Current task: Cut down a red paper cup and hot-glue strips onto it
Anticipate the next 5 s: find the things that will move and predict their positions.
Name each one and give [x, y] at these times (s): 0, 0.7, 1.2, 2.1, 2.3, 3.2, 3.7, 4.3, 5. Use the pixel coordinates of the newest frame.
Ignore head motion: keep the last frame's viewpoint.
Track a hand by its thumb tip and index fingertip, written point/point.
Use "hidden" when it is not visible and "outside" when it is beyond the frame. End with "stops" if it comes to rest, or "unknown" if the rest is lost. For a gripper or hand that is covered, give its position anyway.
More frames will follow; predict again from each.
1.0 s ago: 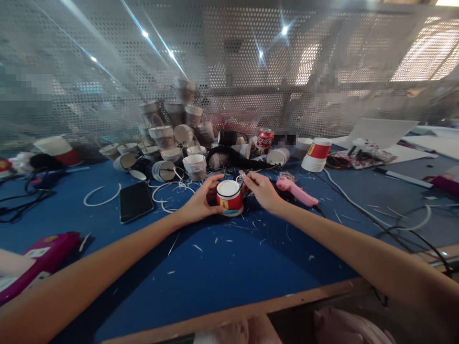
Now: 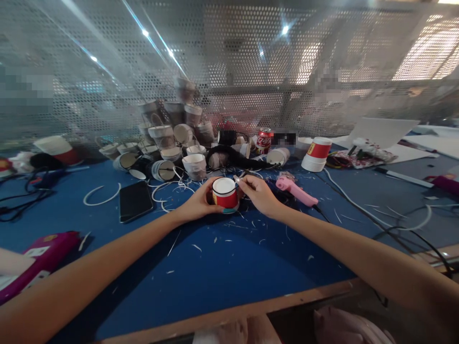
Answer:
red and white paper cup with black trim: [226, 196] [226, 198] [227, 200] [226, 199] [225, 196] [219, 187] stops
pink hot glue gun: [296, 191] [296, 191] [296, 191] [296, 191] [296, 191] [289, 172] [285, 161] [262, 186] [260, 188]
left hand: [226, 212]/[227, 180] [224, 213]/[228, 181] [225, 217]/[230, 185] [226, 213]/[230, 185] [225, 210]/[227, 182] [221, 198]/[219, 176] [219, 203]/[220, 178] stops
right hand: [236, 180]/[242, 190] [237, 181]/[241, 192] [235, 183]/[242, 194] [236, 184]/[242, 195] [248, 175]/[250, 185] unknown

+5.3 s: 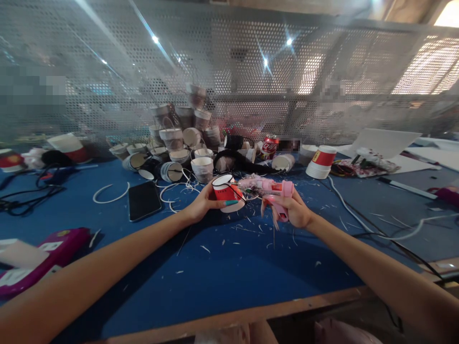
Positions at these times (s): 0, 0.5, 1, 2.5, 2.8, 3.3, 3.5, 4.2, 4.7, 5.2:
pink hot glue gun: [271, 191] [272, 189] [271, 191] [273, 183] [288, 181] [304, 196] stops
right hand: [266, 197]/[266, 208] [266, 195]/[265, 208] [266, 198]/[265, 212] [267, 191]/[268, 195] [285, 191]/[294, 183] [263, 215]/[254, 211] [260, 218]/[253, 215] [264, 210]/[255, 208] [269, 203]/[262, 203] [270, 203]/[266, 193]

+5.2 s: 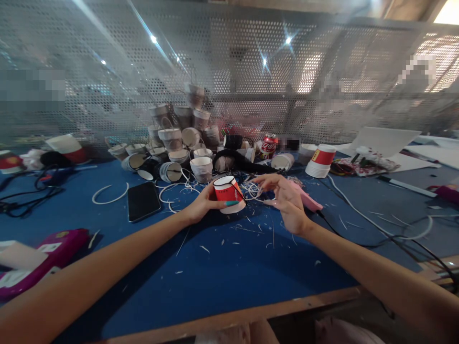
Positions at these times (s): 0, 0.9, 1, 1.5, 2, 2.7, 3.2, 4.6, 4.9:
pink hot glue gun: [306, 198] [306, 198] [306, 198] [306, 198] [306, 198] [306, 198] hidden [282, 162] [274, 178]
left hand: [229, 205]/[230, 184] [226, 206]/[231, 184] [226, 206]/[231, 183] [227, 206]/[232, 184] [227, 207]/[232, 187] [224, 207]/[234, 189] [220, 199]/[231, 183] [220, 198]/[226, 184] [217, 195]/[226, 184]
right hand: [269, 202]/[265, 193] [269, 207]/[259, 203] [269, 205]/[259, 201] [270, 197]/[264, 198] [258, 194]/[259, 186] [256, 191]/[256, 196] [271, 176]/[277, 186] [279, 170]/[277, 169] [279, 175]/[270, 192]

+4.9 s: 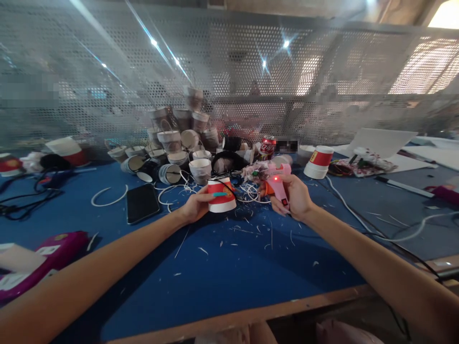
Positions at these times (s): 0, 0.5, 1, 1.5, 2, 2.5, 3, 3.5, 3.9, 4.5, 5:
pink hot glue gun: [271, 179] [265, 183] stops
left hand: [216, 197]/[224, 186] [216, 201]/[226, 188] [217, 201]/[227, 189] [218, 202]/[228, 189] [218, 202]/[228, 189] [219, 202]/[229, 188] [220, 203]/[229, 191] [223, 203]/[229, 189] [229, 210]/[229, 189] stops
right hand: [277, 177]/[268, 193] [269, 183]/[262, 197] [268, 183]/[261, 200] [268, 184]/[263, 199] [268, 184]/[262, 199] [268, 184]/[260, 200] [257, 194]/[259, 206] [252, 194]/[257, 206] [249, 198]/[259, 204] [253, 199]/[261, 203] [257, 199]/[265, 205]

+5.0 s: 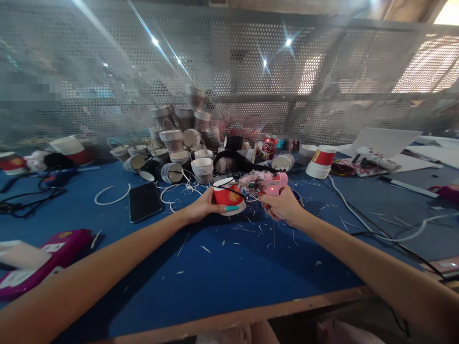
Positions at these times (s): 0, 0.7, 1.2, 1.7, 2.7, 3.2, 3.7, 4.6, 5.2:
pink hot glue gun: [268, 183] [270, 181] [285, 177] [298, 193] stops
right hand: [260, 199]/[268, 204] [263, 197]/[272, 201] [282, 188]/[291, 180] [268, 220]/[249, 208] [266, 220]/[254, 210] [269, 214]/[260, 202] unknown

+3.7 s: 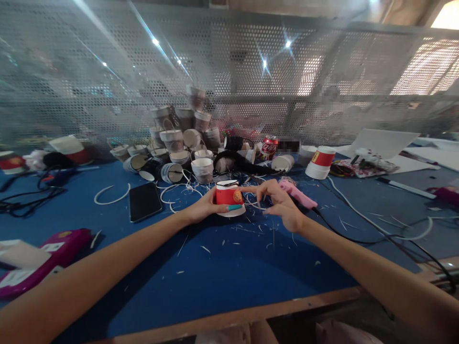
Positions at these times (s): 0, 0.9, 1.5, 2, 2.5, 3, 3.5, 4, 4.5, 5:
red and white paper cup with black trim: [229, 198] [230, 201] [229, 201] [229, 199] [231, 200] [233, 202] [234, 203] [238, 205] [237, 205] [240, 211]
left hand: [231, 209]/[234, 188] [233, 212]/[235, 191] [229, 211]/[233, 191] [230, 209]/[233, 188] [230, 211]/[234, 192] [235, 214]/[238, 192] [234, 217]/[238, 194] [236, 217]/[241, 197] [237, 218]/[241, 196] [241, 223]/[245, 203]

